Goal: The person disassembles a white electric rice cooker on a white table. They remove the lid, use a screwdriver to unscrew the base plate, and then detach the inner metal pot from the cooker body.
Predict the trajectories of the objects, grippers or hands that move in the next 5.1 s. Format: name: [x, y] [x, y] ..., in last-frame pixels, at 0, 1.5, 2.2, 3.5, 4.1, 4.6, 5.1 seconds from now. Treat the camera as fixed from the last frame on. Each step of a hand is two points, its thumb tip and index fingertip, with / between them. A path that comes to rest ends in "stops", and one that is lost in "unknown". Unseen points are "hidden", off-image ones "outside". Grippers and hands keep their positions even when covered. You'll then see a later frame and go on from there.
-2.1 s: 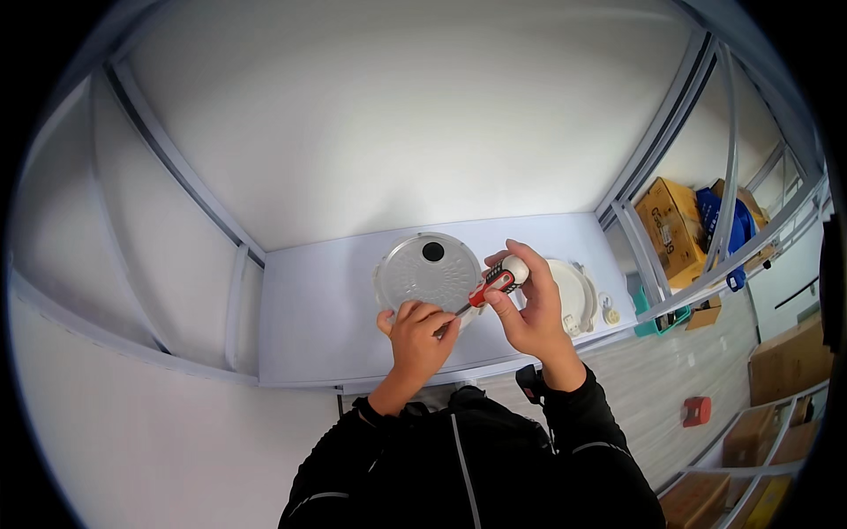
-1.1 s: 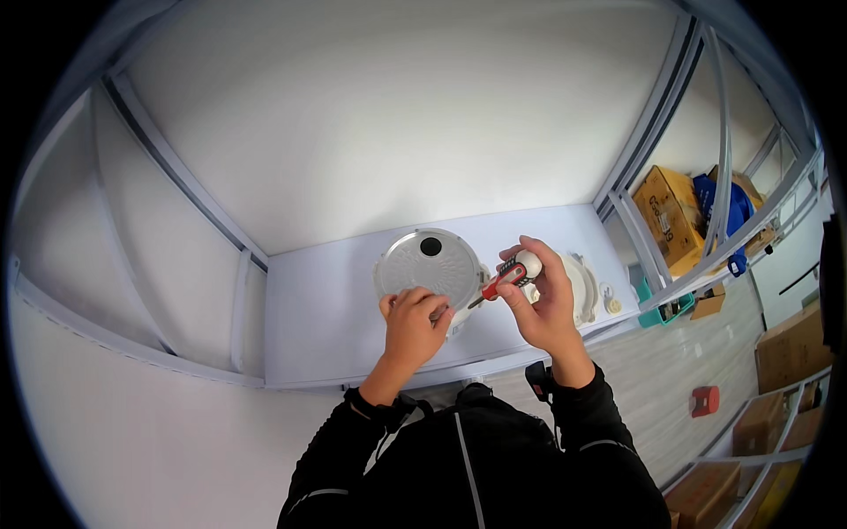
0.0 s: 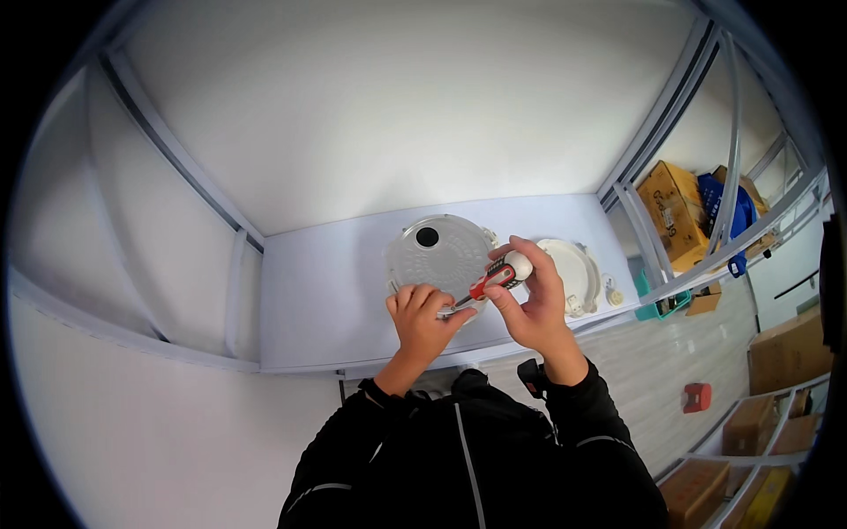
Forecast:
screwdriver with stars-and-stripes handle: [491, 282] [468, 282] stops
right hand: [485, 291]/[507, 237] [470, 293]/[473, 244] [469, 287]/[471, 246] [469, 291]/[475, 248] [479, 285]/[477, 245] [470, 288]/[473, 241] [463, 295]/[473, 236]

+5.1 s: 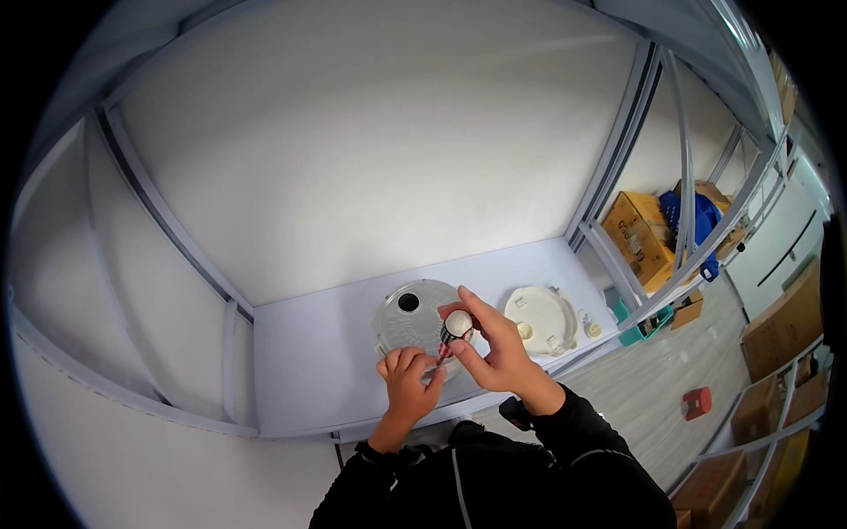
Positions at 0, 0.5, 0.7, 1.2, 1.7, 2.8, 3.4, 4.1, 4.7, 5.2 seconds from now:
screwdriver with stars-and-stripes handle: [451, 335] [452, 336] [454, 336] [453, 334] [449, 333] [471, 323] [486, 323] [482, 322] [489, 321] [483, 326]
left hand: [442, 369]/[434, 364] [441, 368]/[434, 364] [442, 368]/[435, 363] [442, 367]/[435, 363] [444, 367]/[437, 363] [442, 361]/[434, 361] [426, 370]/[412, 347] [459, 371]/[440, 370] [418, 376]/[416, 365] [439, 371]/[428, 353]
right hand: [447, 351]/[450, 298] [446, 347]/[444, 299] [451, 346]/[448, 297] [448, 348]/[450, 295] [450, 344]/[449, 289] [471, 330]/[482, 281] [483, 332]/[496, 286] [480, 330]/[494, 283] [487, 328]/[500, 282] [479, 335]/[493, 287]

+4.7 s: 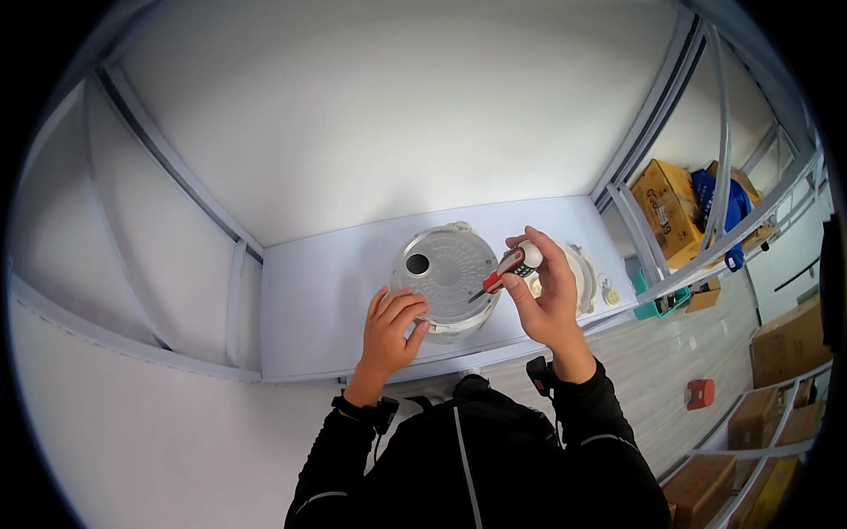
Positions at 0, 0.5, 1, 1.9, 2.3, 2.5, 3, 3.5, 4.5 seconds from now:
screwdriver with stars-and-stripes handle: [507, 271] [500, 275] [480, 287] [478, 291] [476, 290] [471, 289] [454, 292] [460, 291] [465, 297]
left hand: [427, 323]/[425, 311] [449, 320]/[439, 300] [465, 314]/[452, 286] [459, 325]/[454, 305] [457, 323]/[452, 308] [456, 322]/[451, 310] [454, 322]/[449, 312] stops
right hand: [503, 278]/[522, 230] [494, 285]/[514, 234] [477, 300]/[487, 250] [473, 304]/[485, 259] [470, 304]/[479, 259] [468, 301]/[470, 257] [450, 302]/[447, 265] [455, 303]/[450, 263] [465, 298]/[463, 263]

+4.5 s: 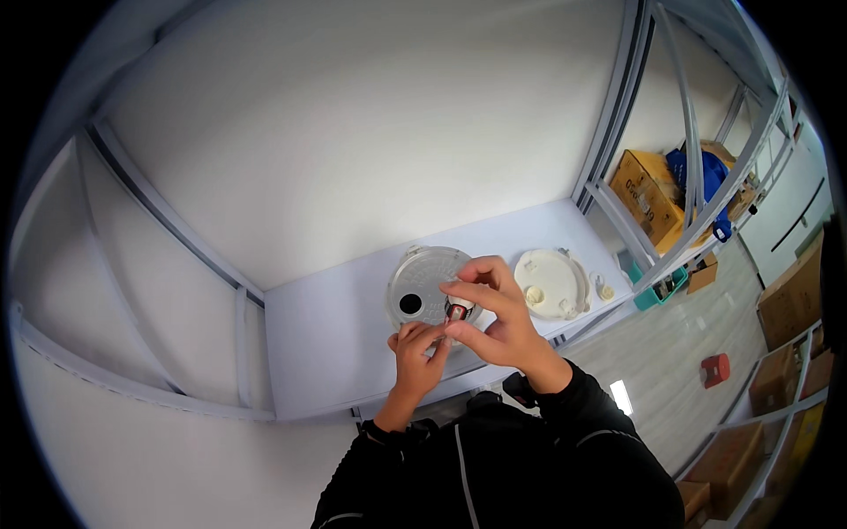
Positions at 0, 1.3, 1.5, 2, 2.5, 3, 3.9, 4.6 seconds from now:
screwdriver with stars-and-stripes handle: [455, 312] [456, 302] [454, 309] [450, 299] [454, 304] [460, 293] [493, 283] [495, 284]
left hand: [449, 343]/[445, 328] [449, 342]/[448, 330] [450, 341]/[448, 330] [450, 342]/[446, 332] [451, 341]/[447, 330] [451, 341]/[447, 329] [450, 333]/[445, 318] [427, 339]/[411, 313]
right hand: [455, 314]/[448, 281] [455, 311]/[446, 268] [457, 314]/[441, 274] [449, 315]/[438, 273] [458, 311]/[447, 276] [458, 306]/[454, 265] [490, 295]/[499, 253] [492, 296]/[503, 254]

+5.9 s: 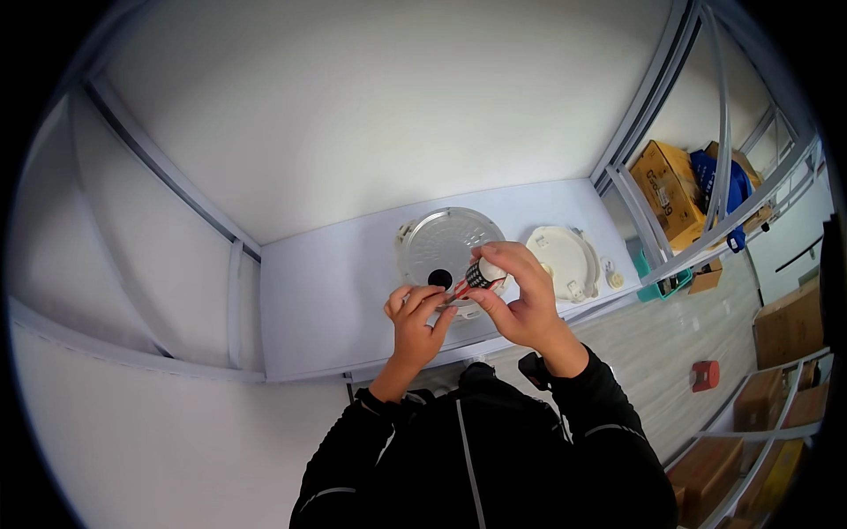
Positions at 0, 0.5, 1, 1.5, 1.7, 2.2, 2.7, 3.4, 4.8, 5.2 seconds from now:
screwdriver with stars-and-stripes handle: [475, 278] [468, 277] [463, 281] [465, 274] [460, 277] [458, 284] [466, 279] stops
right hand: [469, 293]/[480, 248] [461, 291]/[467, 252] [461, 288]/[459, 244] [471, 283]/[463, 243] [468, 277]/[457, 242] [463, 292]/[450, 258] [468, 289]/[461, 247] [462, 288]/[457, 244] [471, 287]/[470, 242] [473, 284]/[463, 243]

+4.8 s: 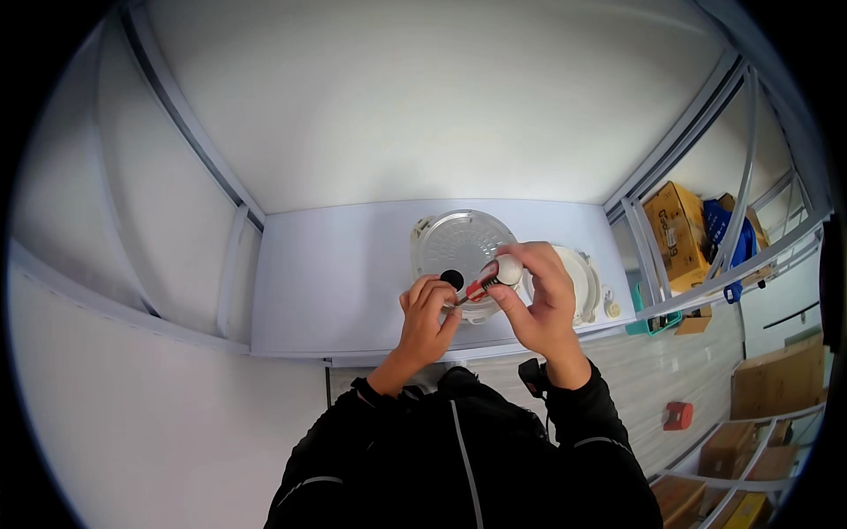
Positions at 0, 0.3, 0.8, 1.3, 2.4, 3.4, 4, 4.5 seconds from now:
screwdriver with stars-and-stripes handle: [488, 279] [484, 283] [485, 283] [483, 279] [478, 281] [526, 275] [561, 266] [547, 270]
left hand: [457, 313]/[454, 299] [456, 313]/[453, 299] [455, 312]/[452, 298] [456, 312]/[452, 297] [454, 311]/[450, 302] [472, 301]/[470, 292] [473, 306]/[476, 289] [439, 303]/[421, 253]
right hand: [489, 296]/[497, 252] [490, 293]/[490, 252] [481, 304]/[490, 251] [490, 292]/[488, 246] [485, 293]/[482, 251] [528, 286]/[555, 247] [556, 271]/[599, 245] [550, 278]/[586, 245]

